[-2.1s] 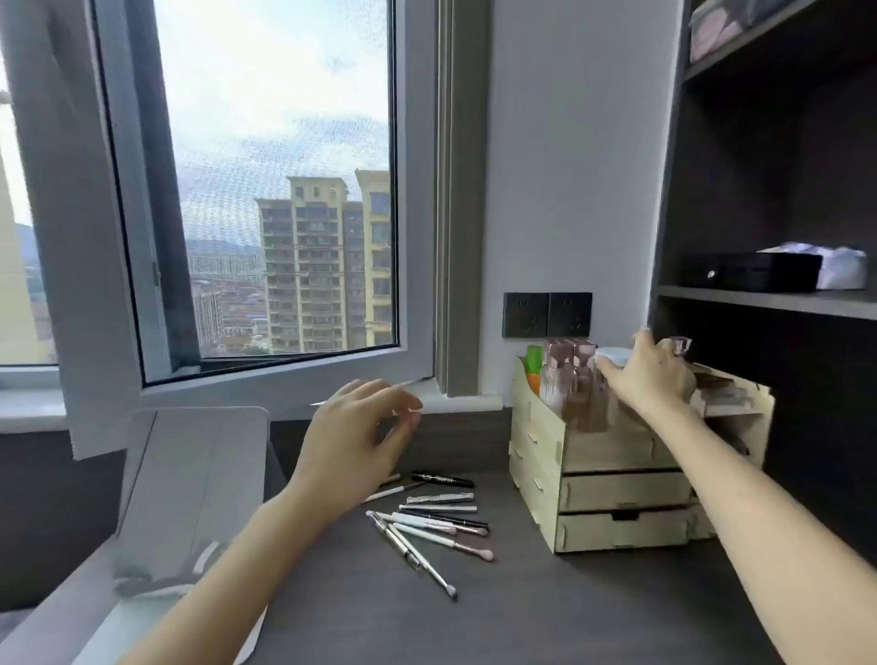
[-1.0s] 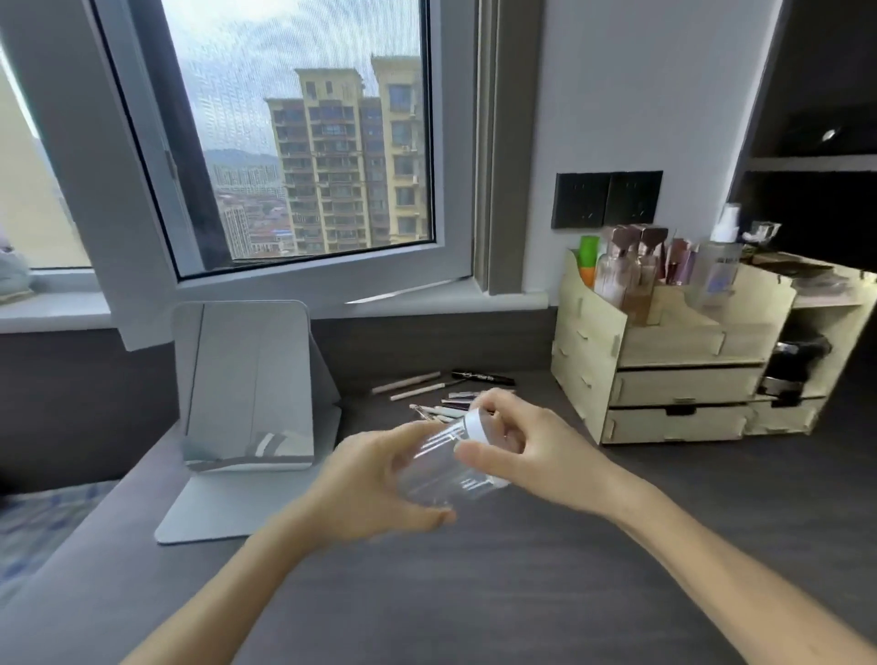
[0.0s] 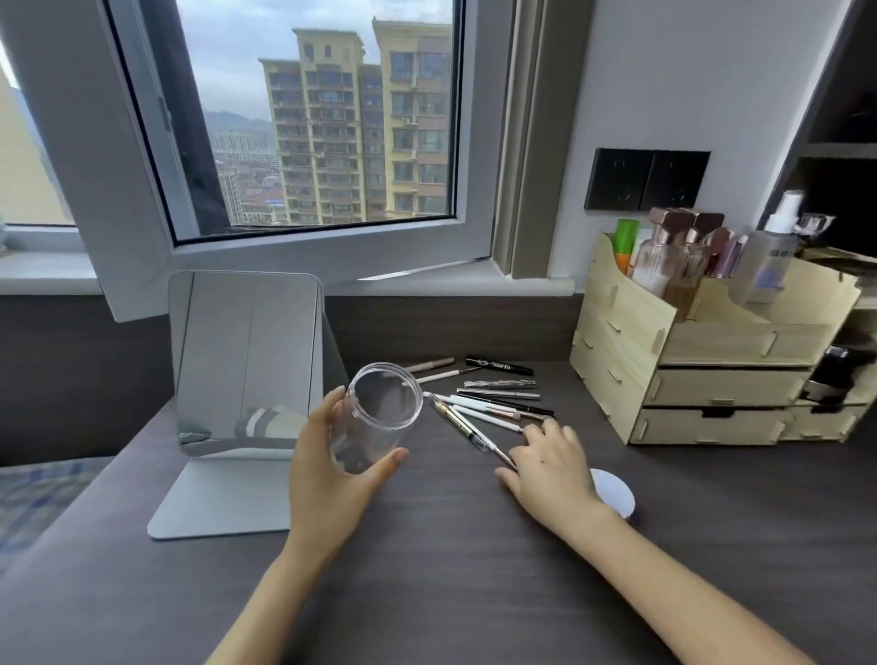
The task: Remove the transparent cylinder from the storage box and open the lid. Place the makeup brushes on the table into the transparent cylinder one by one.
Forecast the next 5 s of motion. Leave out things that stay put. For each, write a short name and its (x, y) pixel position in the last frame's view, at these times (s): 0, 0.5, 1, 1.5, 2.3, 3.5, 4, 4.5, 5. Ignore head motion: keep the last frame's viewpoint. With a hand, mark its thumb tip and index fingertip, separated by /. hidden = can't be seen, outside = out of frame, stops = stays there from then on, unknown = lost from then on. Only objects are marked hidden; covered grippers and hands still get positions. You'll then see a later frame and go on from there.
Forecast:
transparent plastic cylinder: (373, 418) (390, 433) (386, 444) (376, 427) (396, 445) (387, 434) (396, 450) (379, 425) (379, 426)
white makeup brush: (482, 436) (504, 371) (386, 463) (382, 452) (385, 469) hidden hidden hidden hidden
gold makeup pen: (460, 425) (460, 425) (460, 425) (455, 422) (408, 453) (373, 463) (383, 473) (369, 461) (371, 459)
white brush with fluffy pink tip: (492, 420) (492, 420) (492, 420) (492, 420) hidden (518, 408) (409, 464) (393, 441) (395, 443)
left hand: (406, 453)/(354, 388) (407, 466)/(370, 403) (406, 467)/(372, 406) (391, 462)/(352, 398) (407, 476)/(380, 407) (394, 467)/(359, 404) (406, 476)/(382, 411) (390, 461)/(352, 400) (391, 462)/(355, 399)
right hand: (509, 505)/(530, 491) (559, 386)/(550, 393) (422, 452)/(443, 460) (458, 436)/(475, 438) (428, 458)/(439, 460) (589, 412)/(578, 415) (442, 459)/(452, 465) (536, 417)/(542, 406) (538, 414)/(544, 415)

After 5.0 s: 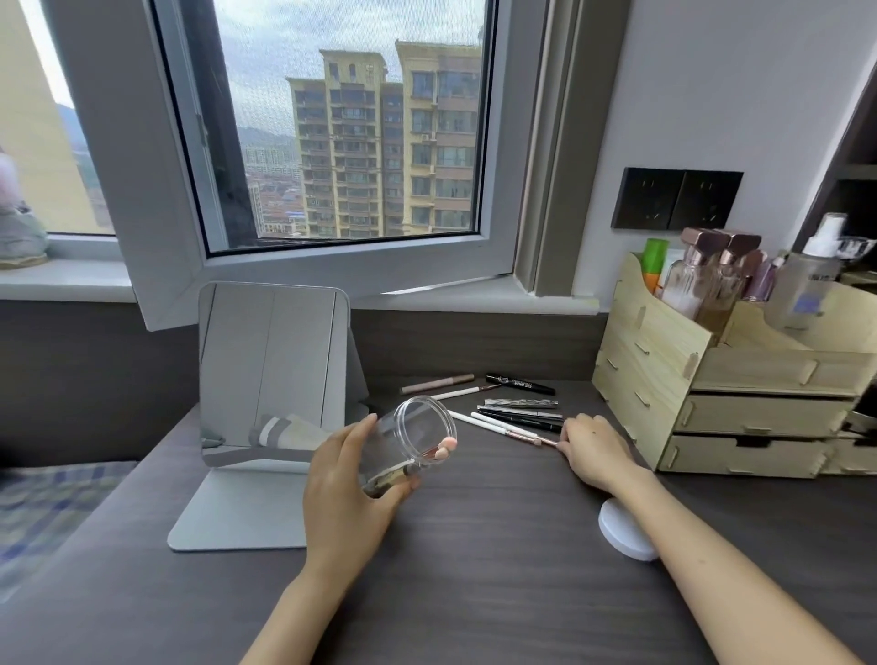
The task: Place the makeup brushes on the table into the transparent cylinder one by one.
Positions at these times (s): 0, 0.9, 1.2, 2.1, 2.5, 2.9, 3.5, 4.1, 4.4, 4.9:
transparent plastic cylinder: (401, 443) (417, 463) (416, 458) (412, 455) (417, 463) (417, 458) stops
gold makeup pen: (392, 477) (403, 490) (401, 487) (397, 486) (403, 491) (402, 486) (399, 483) (406, 489) (407, 486) (402, 483)
white brush with rose-gold ferrule: (518, 429) (426, 477) (420, 472) hidden hidden hidden hidden hidden hidden hidden
white brush with rose-gold ferrule: (495, 428) (495, 428) (492, 431) (537, 415) (425, 478) (418, 472) hidden hidden hidden hidden
slim black makeup pencil: (522, 420) (522, 420) (522, 420) (522, 420) (522, 420) (522, 420) (515, 429) (473, 440) (425, 456) (415, 454)
slim silver makeup pencil: (521, 413) (521, 413) (521, 413) (521, 413) (521, 413) (521, 413) (521, 413) (521, 413) (521, 413) (504, 432)
left hand: (413, 481)/(378, 415) (427, 497)/(402, 426) (423, 492)/(396, 424) (420, 488)/(391, 423) (427, 496)/(402, 427) (426, 491)/(399, 423) (422, 487)/(394, 420) (427, 492)/(403, 424) (426, 491)/(402, 423) (421, 486)/(396, 420)
right hand: (561, 436)/(567, 436) (459, 460)/(460, 468) (532, 419)/(526, 432) (605, 405)/(608, 416) (462, 468)/(471, 472) (567, 412)/(556, 423) (558, 436)/(559, 433) (534, 438)/(523, 438) (487, 429)/(488, 448) (522, 428)/(528, 432)

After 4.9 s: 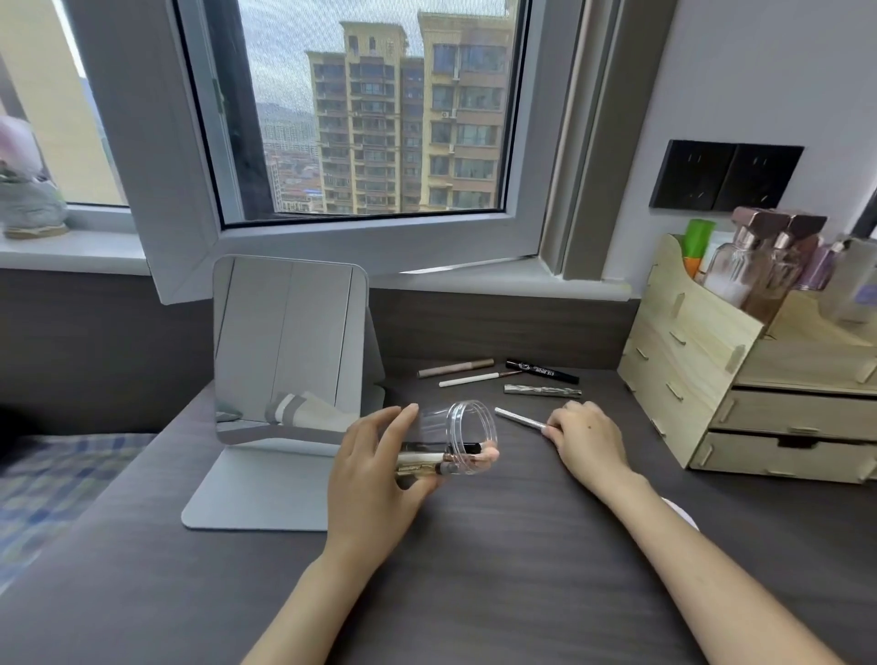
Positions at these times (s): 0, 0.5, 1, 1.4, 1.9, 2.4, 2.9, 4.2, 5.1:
slim black makeup pencil: (443, 448) (441, 457) (457, 470) hidden hidden hidden hidden hidden hidden
slim silver makeup pencil: (525, 421) (557, 435) (472, 439) (442, 449) hidden hidden hidden hidden hidden
patterned silver makeup pen: (543, 391) (543, 391) (543, 391) (543, 391) (538, 398) (536, 427) (457, 447) (431, 440) hidden
black eyeliner with white lettering: (541, 372) (541, 372) (541, 372) (541, 372) (541, 372) (541, 372) (541, 372) (529, 434) (420, 433)
left hand: (439, 474)/(415, 405) (442, 474)/(413, 404) (447, 483)/(424, 408) (442, 481)/(417, 407) (433, 469)/(402, 398) (433, 473)/(406, 402) (447, 482)/(423, 410) (448, 472)/(417, 406) (440, 462)/(400, 394)
right hand: (544, 418)/(550, 422) (596, 419)/(578, 441) (488, 438)/(499, 430) (541, 384)/(526, 393) (562, 395)/(566, 391) (562, 440)/(558, 437) (482, 427)/(482, 448) (553, 434)/(548, 432) (515, 388)/(507, 363)

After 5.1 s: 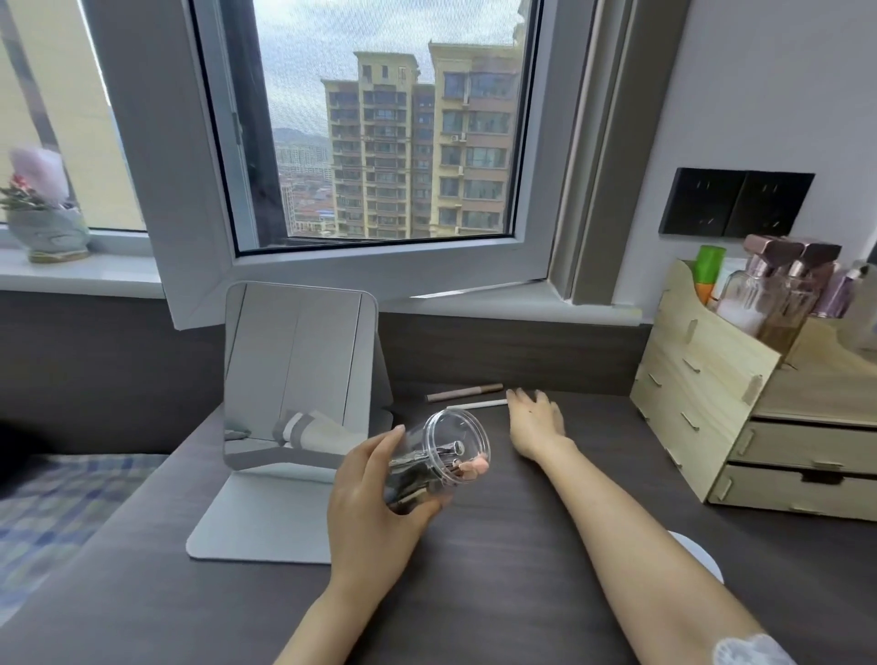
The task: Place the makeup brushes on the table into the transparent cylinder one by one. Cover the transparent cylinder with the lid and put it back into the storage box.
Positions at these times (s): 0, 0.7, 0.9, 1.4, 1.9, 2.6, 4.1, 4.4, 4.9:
transparent plastic cylinder: (430, 459) (434, 462) (437, 466) (437, 461) (427, 453) (427, 456) (456, 478) (459, 484) (484, 541)
round white lid: (696, 559) (696, 559) (696, 559) (696, 559) (696, 559) (696, 559) (671, 554) (616, 511) (555, 549)
thin white makeup brush: (484, 404) (579, 393) (584, 451) (442, 465) hidden hidden hidden hidden hidden
pinkish-beige makeup pencil: (465, 392) (465, 392) (465, 392) (465, 392) (458, 390) (476, 364) (464, 471) (472, 479) hidden
left hand: (447, 493)/(407, 422) (447, 498)/(409, 427) (451, 501)/(412, 429) (453, 494)/(411, 424) (447, 489)/(400, 419) (446, 491)/(402, 421) (467, 518)/(431, 440) (475, 535)/(442, 448) (500, 615)/(489, 496)
right hand: (524, 414)/(516, 388) (616, 397)/(611, 401) (618, 427)/(619, 442) (514, 374)/(484, 396) (485, 396)/(486, 388) (499, 376)/(493, 371) (636, 572)/(644, 501) (599, 527)/(603, 460) (534, 587)/(519, 488)

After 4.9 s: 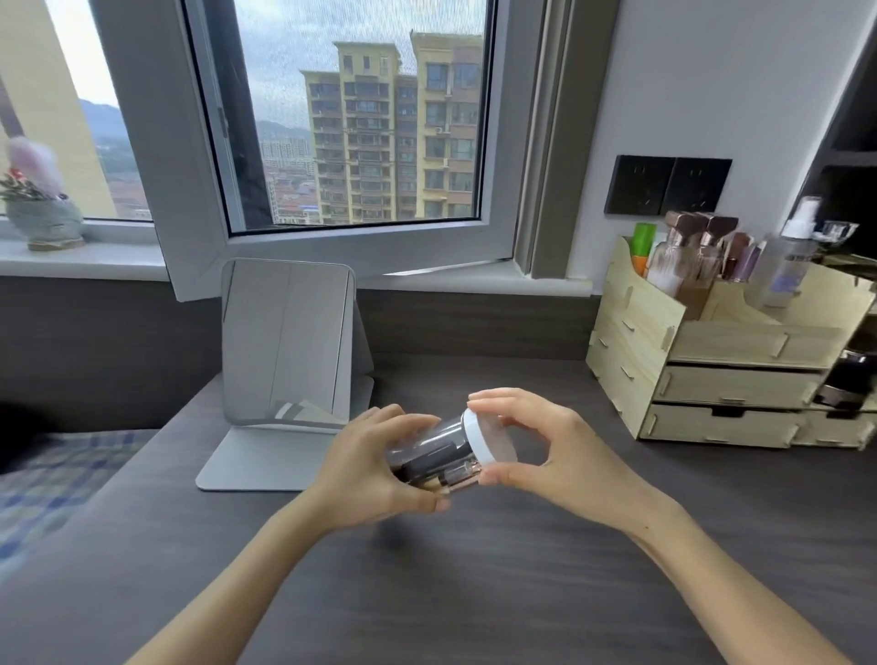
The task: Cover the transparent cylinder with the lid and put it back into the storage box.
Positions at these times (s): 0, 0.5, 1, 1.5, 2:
transparent plastic cylinder: (441, 452) (457, 459) (468, 449) (609, 342) (795, 249)
round white lid: (488, 441) (507, 448) (514, 428) (695, 294) (871, 191)
left hand: (452, 501)/(446, 421) (469, 508)/(456, 429) (484, 498)/(467, 423) (560, 380)/(523, 302) (530, 327)/(522, 312)
right hand: (473, 472)/(462, 401) (505, 402)/(476, 401) (490, 432)/(485, 394) (633, 297)/(666, 259) (820, 195)/(875, 161)

